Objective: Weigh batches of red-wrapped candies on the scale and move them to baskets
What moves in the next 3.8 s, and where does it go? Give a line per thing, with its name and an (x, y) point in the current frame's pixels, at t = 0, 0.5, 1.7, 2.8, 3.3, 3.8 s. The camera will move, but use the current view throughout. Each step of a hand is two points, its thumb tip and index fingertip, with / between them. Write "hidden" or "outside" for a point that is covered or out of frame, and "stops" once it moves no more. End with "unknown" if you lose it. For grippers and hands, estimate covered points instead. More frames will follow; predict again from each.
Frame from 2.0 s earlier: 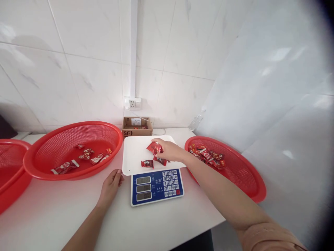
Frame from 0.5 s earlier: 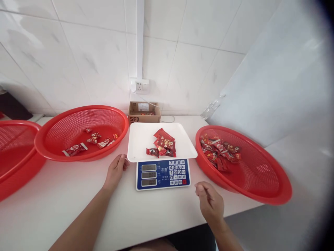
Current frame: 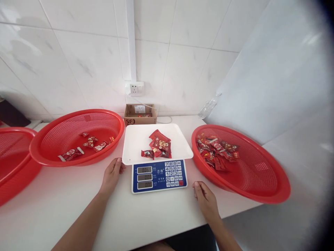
dark red candy: (148, 154) (148, 154) (167, 211) stops
red candy with nut pattern: (162, 145) (162, 145) (162, 145) (161, 145) (172, 147) (172, 147)
left hand: (120, 158)/(123, 165) (147, 158)/(148, 156) (169, 219)/(167, 212) (157, 149)/(157, 146) (159, 136)/(161, 134) (174, 145)/(170, 138)
right hand: (195, 182)/(192, 188) (196, 184)/(192, 188) (169, 209)/(170, 212) (173, 210)/(174, 218) stops

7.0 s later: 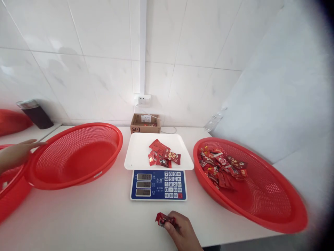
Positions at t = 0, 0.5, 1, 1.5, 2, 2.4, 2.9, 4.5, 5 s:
red, yellow and white snack packet: (159, 147) (159, 147) (159, 147) (159, 147) (159, 147) (159, 147) (159, 147) (165, 146) (159, 138)
small red candy: (152, 158) (152, 158) (152, 158) (152, 158) (151, 152) (135, 152) (104, 151) stops

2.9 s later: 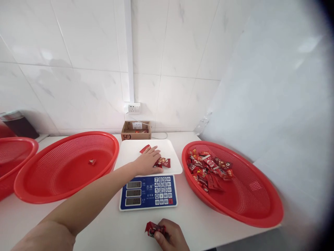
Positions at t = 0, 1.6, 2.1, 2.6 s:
red, yellow and white snack packet: (145, 149) (152, 152) (146, 144) hidden
left hand: (164, 171)/(162, 157) (138, 159)/(149, 151) (143, 148)/(146, 140) (92, 153)/(75, 140)

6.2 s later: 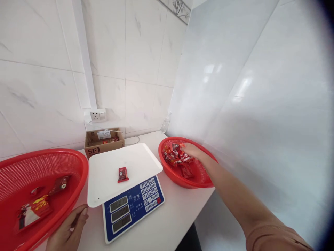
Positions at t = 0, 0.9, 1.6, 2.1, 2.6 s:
red candy with white label: hidden (142, 151) (140, 171) stops
right hand: (181, 148)/(179, 151) (141, 147)/(144, 150) (166, 151)/(168, 154) (184, 174)/(186, 170) (188, 161)/(187, 152)

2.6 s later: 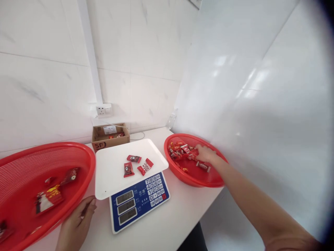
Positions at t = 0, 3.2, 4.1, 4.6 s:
red and white candy: hidden (182, 149) (137, 170) (137, 170)
right hand: (195, 158)/(194, 149) (190, 149)/(185, 150) (162, 164)/(160, 159) (175, 188)/(175, 186)

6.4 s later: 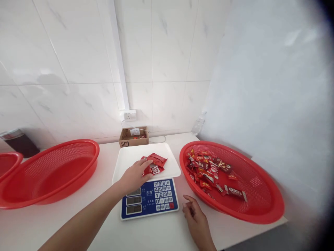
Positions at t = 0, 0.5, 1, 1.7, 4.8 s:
red and white candy: (147, 167) (119, 151) (73, 170) (73, 170) hidden
left hand: (150, 174)/(153, 161) (111, 160)/(116, 159) (130, 166)/(128, 152) (158, 164)/(159, 159) unknown
right hand: (185, 204)/(183, 197) (185, 205)/(182, 198) (184, 205)/(182, 198) (184, 206)/(182, 199) (219, 185)/(218, 171)

